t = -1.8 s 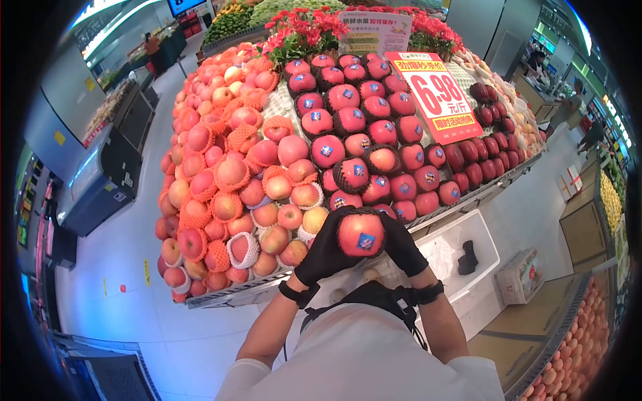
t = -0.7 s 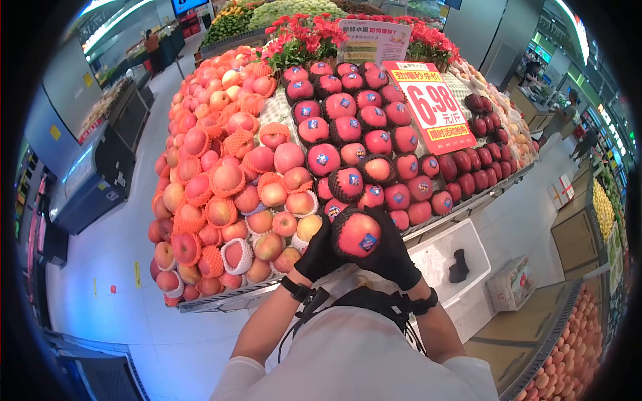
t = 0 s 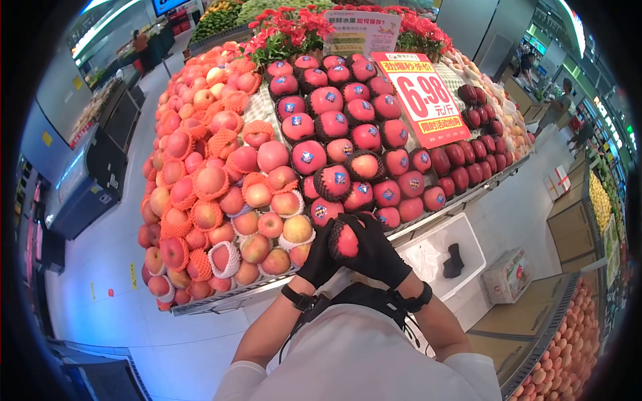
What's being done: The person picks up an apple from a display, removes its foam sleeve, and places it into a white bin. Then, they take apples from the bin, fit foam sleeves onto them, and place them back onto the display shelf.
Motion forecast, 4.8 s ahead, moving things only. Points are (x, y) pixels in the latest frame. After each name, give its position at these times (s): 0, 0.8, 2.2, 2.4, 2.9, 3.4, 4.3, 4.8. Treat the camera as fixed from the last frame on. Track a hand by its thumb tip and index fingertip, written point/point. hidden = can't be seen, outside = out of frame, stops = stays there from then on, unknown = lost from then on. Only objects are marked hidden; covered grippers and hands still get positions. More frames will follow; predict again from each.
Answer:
red apple in black foam sleeve: (345, 241) (388, 181) (336, 145) stops
left hand: (331, 221)/(350, 219) (340, 203)/(354, 207) (329, 207)/(337, 208) (314, 215)/(315, 222) (308, 233)/(301, 246) (321, 241)/(313, 251) (340, 248)/(349, 249) (341, 257)/(341, 264)
right hand: (341, 259)/(345, 216) (379, 195)/(388, 152) (373, 132)/(371, 126) (399, 166)/(395, 162) (430, 250)/(428, 252) (442, 283)/(442, 289) (424, 276)/(420, 278) (399, 276)/(413, 276)

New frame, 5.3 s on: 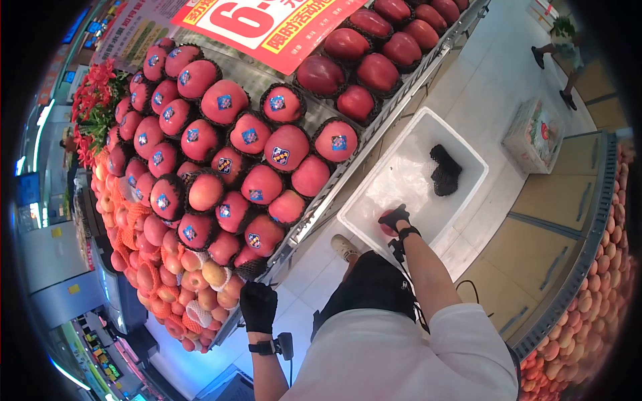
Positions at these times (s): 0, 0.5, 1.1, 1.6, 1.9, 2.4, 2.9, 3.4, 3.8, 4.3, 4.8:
red apple with blue sticker: (390, 223) (399, 195) (226, 277) (183, 303) (177, 312) (172, 322) (169, 336) (183, 347) (185, 337) (181, 344) (188, 325)
left hand: (249, 286)/(252, 293) (258, 267)/(270, 254) (219, 277)/(247, 254) (215, 310)/(188, 287) (186, 327)/(171, 282) (199, 330)/(159, 306) (201, 339)/(158, 319) (212, 334)/(177, 319) (211, 339)/(176, 313) (217, 338)/(175, 300) (222, 331)/(200, 313)
right hand: (379, 221)/(400, 207) (389, 199)/(407, 175) (232, 303)/(213, 240) (218, 299)/(198, 259) (203, 315)/(196, 282) (182, 328)/(181, 287) (194, 337)/(158, 312) (195, 356)/(156, 326) (194, 332)/(174, 305) (201, 349)/(168, 310) (222, 325)/(198, 288)

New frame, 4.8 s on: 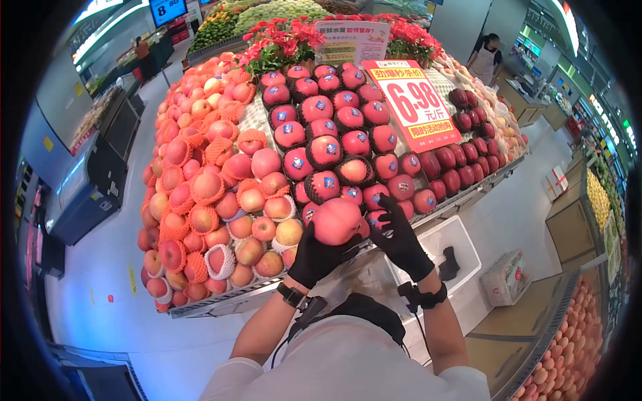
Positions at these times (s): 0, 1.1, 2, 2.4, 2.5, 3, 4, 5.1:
red apple with blue sticker: (337, 222) (360, 224) (364, 225) (358, 228) (347, 231) (328, 239) (311, 241) (325, 223)
black foam net sleeve: hidden (447, 272) (441, 254) (441, 245) (432, 237) (381, 202) (371, 201) (341, 196)
left hand: (361, 244)/(351, 221) (350, 215)/(360, 222) (350, 219)/(363, 220) (343, 234)/(356, 219) (329, 241)/(345, 225) (328, 257)/(326, 223) (304, 239)/(315, 221) (339, 241)/(319, 203)
right hand: (367, 239)/(382, 200) (431, 277)/(435, 276) (441, 262)/(447, 257) (437, 254)/(437, 251) (432, 249)/(432, 243) (386, 223)/(395, 205) (385, 215)/(383, 189) (340, 247)/(336, 199)

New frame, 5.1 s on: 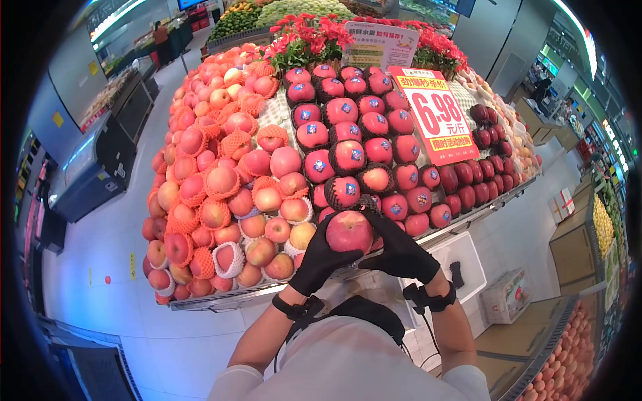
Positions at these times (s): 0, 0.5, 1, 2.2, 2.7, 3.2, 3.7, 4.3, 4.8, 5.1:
red apple with blue sticker: (349, 234) (370, 226) (383, 224) (359, 243) (354, 242) (370, 232) (371, 239) (361, 241) (362, 247) (357, 245)
black foam net sleeve: (369, 208) (352, 241) (358, 234) (377, 227) (361, 233) (371, 255) (375, 259) (379, 247) (372, 245) (369, 245)
left hand: (362, 254)/(343, 212) (345, 231)/(339, 208) (343, 236)/(347, 225) (363, 260)/(357, 223) (364, 259)/(357, 221) (375, 255)/(359, 212) (375, 258)/(364, 215) (372, 259)/(357, 220) (370, 263)/(353, 228) (367, 261)/(350, 227)
right hand: (363, 260)/(365, 210) (378, 237)/(375, 212) (399, 231)/(381, 214) (382, 228)/(383, 216) (371, 239)/(373, 219) (365, 250)/(379, 218) (381, 238)/(376, 220) (383, 232)/(384, 226) (379, 236)/(380, 230) (382, 233)/(382, 217)

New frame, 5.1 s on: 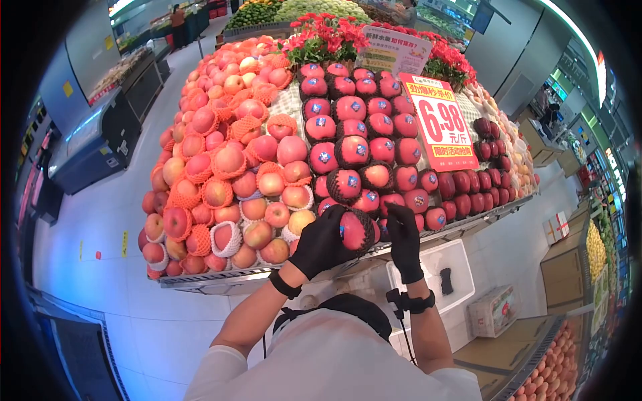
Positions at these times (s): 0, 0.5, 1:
black foam net sleeve: (367, 232) (363, 248) (361, 250)
left hand: (363, 248)/(351, 213) (339, 226)/(335, 201) (333, 228)/(334, 215)
right hand: (380, 222)/(381, 208) (363, 233)/(368, 211) (360, 231)/(366, 208)

